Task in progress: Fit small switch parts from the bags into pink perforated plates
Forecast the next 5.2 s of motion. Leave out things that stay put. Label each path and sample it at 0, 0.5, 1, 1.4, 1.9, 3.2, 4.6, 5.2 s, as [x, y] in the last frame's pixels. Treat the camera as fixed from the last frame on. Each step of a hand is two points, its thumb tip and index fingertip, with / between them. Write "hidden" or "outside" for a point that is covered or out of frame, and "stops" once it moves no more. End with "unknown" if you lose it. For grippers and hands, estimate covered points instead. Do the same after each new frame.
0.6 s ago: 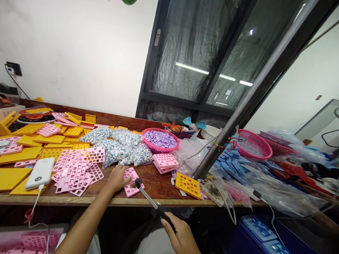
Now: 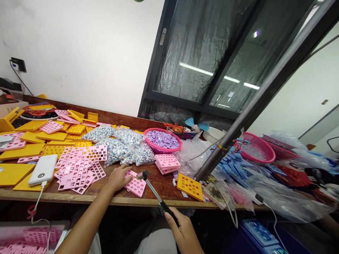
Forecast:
hammer with black grip: [159, 200] [151, 202] [182, 204] [169, 189] [168, 193] stops
assembled pink perforated plate: [135, 183] [136, 184] [136, 184] [131, 175] [133, 171] [174, 158] [169, 159] [169, 159]
left hand: [132, 176]/[132, 169] [131, 176]/[134, 171] [137, 178]/[136, 177] [136, 188]/[139, 185] [137, 184]/[140, 181] [173, 166]/[172, 155] [159, 186]/[159, 185] [160, 187]/[160, 182]
right hand: [167, 212]/[161, 209] [158, 213]/[156, 212] [196, 218]/[195, 213] [186, 198]/[183, 193] [166, 238]/[164, 233] [164, 229]/[163, 231] [177, 183]/[176, 181] [179, 187]/[176, 184]

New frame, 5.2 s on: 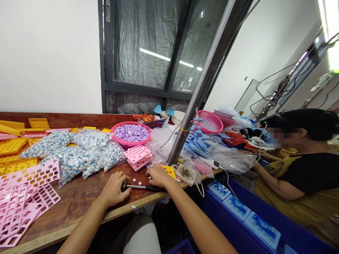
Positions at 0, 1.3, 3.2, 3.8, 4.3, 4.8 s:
left hand: [130, 188]/[130, 183] [139, 170]/[130, 151] [137, 162]/[130, 145] [120, 170]/[121, 155] [110, 188]/[118, 180] [102, 191]/[104, 181]
right hand: [152, 179]/[148, 177] [147, 161]/[152, 156] [133, 174]/[128, 173] [128, 179]/[125, 177] [139, 169]/[139, 158] [139, 167]/[140, 158]

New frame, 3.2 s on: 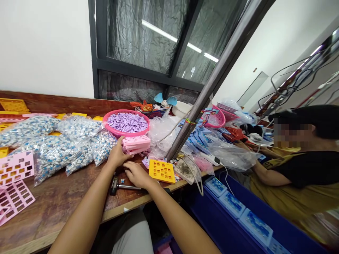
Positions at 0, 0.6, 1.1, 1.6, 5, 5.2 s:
assembled pink perforated plate: [136, 141] [135, 149] [134, 149] [137, 149] [139, 165] [139, 165]
stack of pink plates: [136, 147] [136, 155] [132, 156] [134, 154] [132, 152] [132, 152]
thin pink perforated sheet: hidden hidden hidden hidden [57, 218] [18, 227]
pink plastic base tray: hidden hidden hidden hidden [156, 253] [75, 216]
left hand: [132, 156]/[124, 137] [110, 165]/[113, 148] [98, 187]/[108, 178] [87, 192]/[90, 178] [26, 211]/[36, 216] outside/[7, 212]
right hand: [127, 170]/[120, 168] [120, 176]/[117, 174] [133, 165]/[134, 152] [133, 163]/[135, 152] [171, 228]/[165, 223] [91, 189]/[90, 190]

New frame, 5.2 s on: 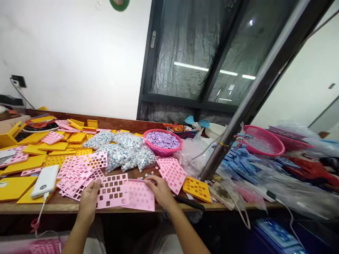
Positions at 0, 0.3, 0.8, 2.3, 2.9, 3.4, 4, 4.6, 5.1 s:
hammer with black grip: [179, 200] [179, 200] [179, 200] [179, 200] [179, 200] [179, 200] [179, 200] [168, 194] [159, 187]
thin pink perforated sheet: [112, 190] [117, 184] [123, 184] [122, 187] [122, 187] [120, 187] [121, 187] stops
pink plastic base tray: [139, 195] [121, 190] [124, 186] [122, 189] [121, 189] [120, 189] [121, 189] [123, 190] [123, 191]
left hand: [102, 179]/[105, 182] [111, 172]/[111, 176] unknown
right hand: [146, 181]/[144, 183] [133, 170]/[131, 171] [127, 199]/[125, 173] [123, 203]/[126, 178] [123, 203]/[125, 179] [121, 202]/[121, 178] [120, 204]/[124, 179] [182, 205]/[185, 205] [166, 199]/[168, 203]

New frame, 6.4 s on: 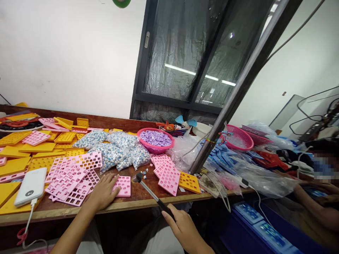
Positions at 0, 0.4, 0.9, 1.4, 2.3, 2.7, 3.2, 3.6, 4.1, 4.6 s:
hammer with black grip: [156, 198] [152, 201] [144, 200] [145, 199] [146, 209] [147, 206] [138, 210] [144, 198] [142, 196] [152, 176]
left hand: [119, 187]/[118, 176] [118, 181]/[118, 175] [116, 182]/[118, 176] [117, 182]/[118, 176] [127, 178]/[128, 173] [126, 177]/[127, 172] [122, 175]/[121, 171] [120, 175]/[117, 171] [120, 175]/[117, 172] [117, 171]/[116, 172]
right hand: [162, 211]/[164, 216] [161, 213]/[162, 217] [154, 211]/[155, 216] [154, 212]/[155, 218] [157, 219]/[160, 225] [154, 217]/[157, 222] [148, 221]/[151, 225] [150, 212]/[150, 216] [150, 206]/[150, 209] [156, 186]/[157, 193]

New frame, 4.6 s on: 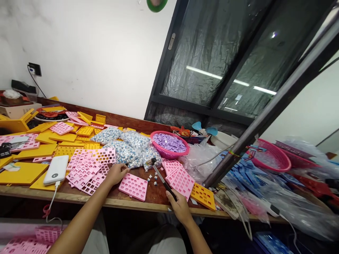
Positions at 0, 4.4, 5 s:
hammer with black grip: [164, 181] [169, 203] [149, 187]
left hand: [129, 170]/[128, 171] [128, 195]/[131, 174] [128, 194]/[128, 171]
right hand: [168, 192]/[168, 200] [173, 213]/[169, 213] [158, 196]/[158, 201]

